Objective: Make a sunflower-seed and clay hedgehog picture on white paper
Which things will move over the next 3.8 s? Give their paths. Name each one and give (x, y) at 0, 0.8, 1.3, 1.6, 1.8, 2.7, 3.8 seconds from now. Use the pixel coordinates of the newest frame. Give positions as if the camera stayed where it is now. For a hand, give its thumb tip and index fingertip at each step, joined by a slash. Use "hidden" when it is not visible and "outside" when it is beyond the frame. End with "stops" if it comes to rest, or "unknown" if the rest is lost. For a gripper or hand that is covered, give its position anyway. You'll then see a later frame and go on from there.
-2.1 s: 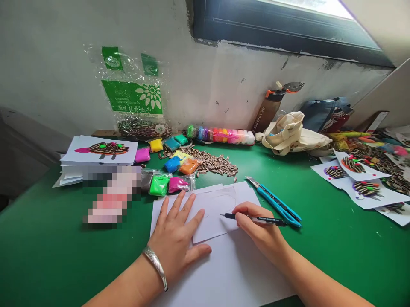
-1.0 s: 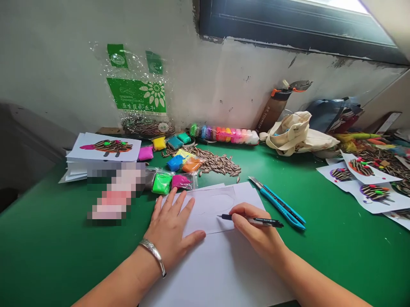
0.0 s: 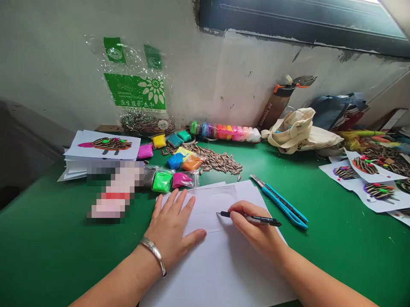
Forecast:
black pen: (250, 217) (251, 216) (252, 218) (251, 217) (250, 216) (252, 218) (259, 209)
right hand: (234, 214)/(229, 219) (235, 213)/(232, 219) (236, 216)/(234, 224) (235, 213)/(232, 220) (234, 213)/(231, 219) (236, 215)/(234, 224) (243, 207)/(241, 214)

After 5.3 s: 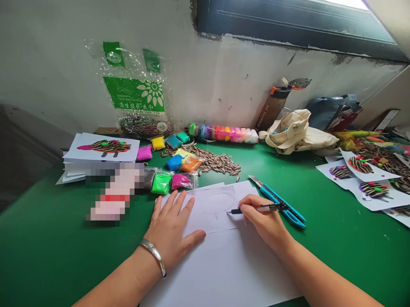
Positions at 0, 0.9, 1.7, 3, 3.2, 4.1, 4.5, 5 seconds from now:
black pen: (258, 209) (263, 204) (249, 208) (236, 197) stops
small white sketch card: (211, 211) (215, 211) (217, 222) (204, 242) stops
left hand: (201, 230)/(194, 200) (200, 230)/(194, 200) (198, 241)/(195, 208) (172, 202)/(176, 192) (172, 202)/(176, 193) (178, 206)/(186, 201) (177, 206)/(185, 202) (170, 199)/(160, 174)
right hand: (243, 207)/(242, 215) (245, 193)/(241, 185) (247, 203)/(235, 188) (234, 188)/(225, 182) (218, 179)/(210, 178) (186, 152)/(189, 156) (186, 162)/(187, 160) (192, 154)/(194, 158)

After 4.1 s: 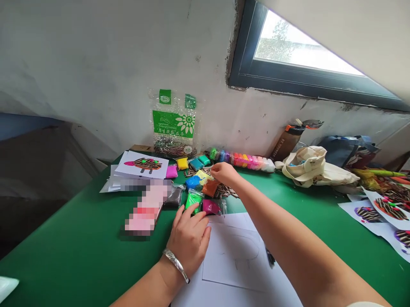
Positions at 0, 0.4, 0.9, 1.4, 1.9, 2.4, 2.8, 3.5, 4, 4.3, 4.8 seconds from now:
bag of orange clay: (211, 187) (209, 190) (215, 189) (217, 231) (218, 244) (220, 243) (224, 255) (222, 255) (223, 256) (221, 255) (223, 259)
left hand: (208, 226)/(213, 222) (207, 226)/(213, 223) (203, 218)/(197, 193) (226, 237)/(219, 227) (232, 255)/(231, 253) (234, 253)/(237, 253) (241, 260)/(249, 268) (236, 257)/(243, 265) (238, 259)/(246, 268) (237, 257)/(236, 262) (238, 255)/(246, 270)
right hand: (211, 174)/(213, 178) (210, 183)/(210, 181) (221, 178)/(222, 181) (238, 220)/(234, 226) (235, 242)/(237, 250) (239, 237)/(240, 250) (244, 250)/(243, 259) (246, 244)/(247, 257) (246, 245)/(247, 261) (238, 250)/(244, 262) (243, 243)/(246, 262)

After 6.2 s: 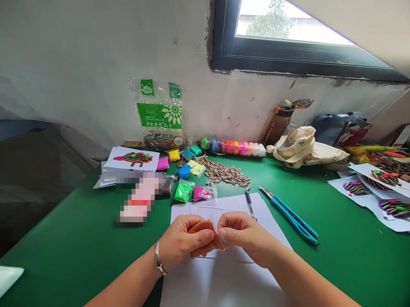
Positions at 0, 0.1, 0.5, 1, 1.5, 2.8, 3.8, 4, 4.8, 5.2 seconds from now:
bag of orange clay: (205, 236) (204, 236) (206, 238) (207, 228) (211, 229) (211, 232) (216, 231) (217, 231) (209, 229) (207, 225)
left hand: (216, 232)/(211, 245) (217, 233)/(212, 245) (215, 237)/(222, 244) (220, 246)/(212, 206) (217, 236)/(219, 241) (213, 233)/(212, 253) (216, 226)/(221, 235) (218, 228)/(222, 239) (216, 227)/(216, 237) (213, 221)/(215, 231)
right hand: (218, 236)/(222, 241) (219, 235)/(221, 241) (224, 232)/(225, 236) (222, 221)/(229, 229) (219, 224)/(225, 233) (222, 244)/(214, 225) (216, 245)/(212, 225) (221, 241)/(214, 229) (221, 234)/(218, 231) (219, 226)/(222, 223)

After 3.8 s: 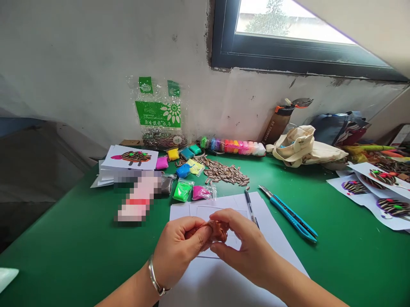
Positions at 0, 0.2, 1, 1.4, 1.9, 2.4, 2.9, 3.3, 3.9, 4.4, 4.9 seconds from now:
bag of orange clay: (215, 231) (217, 231) (209, 229) (206, 225) (204, 225) (204, 223) (177, 185) (195, 203) stops
left hand: (215, 226)/(220, 235) (217, 228)/(221, 239) (215, 226)/(216, 237) (212, 221)/(215, 230) (213, 223)/(213, 228) (208, 223)/(209, 222) (181, 187)/(176, 175) (210, 191)/(207, 176) (211, 200)/(236, 192) (210, 199)/(238, 193) (226, 203)/(238, 199)
right hand: (215, 245)/(212, 225) (220, 241)/(213, 229) (220, 234)/(217, 231) (218, 226)/(222, 223) (218, 224)/(221, 220) (223, 222)/(221, 220) (229, 208)/(229, 208) (232, 201)/(226, 196) (218, 224)/(223, 187) (215, 233)/(219, 192) (213, 232)/(216, 191)

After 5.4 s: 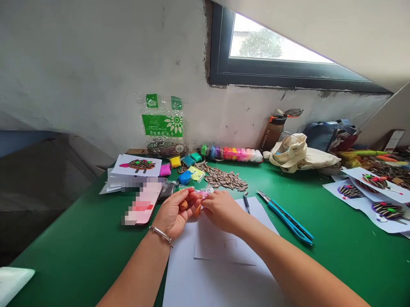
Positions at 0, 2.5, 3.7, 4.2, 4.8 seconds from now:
left hand: (189, 192)/(192, 190) (198, 192)/(198, 192) (195, 191)/(195, 191) (188, 188)/(188, 187) (190, 189)/(190, 189)
right hand: (205, 208)/(205, 213) (211, 219)/(201, 218) (202, 227)/(197, 228) (198, 219)/(191, 213) (194, 225)/(185, 218)

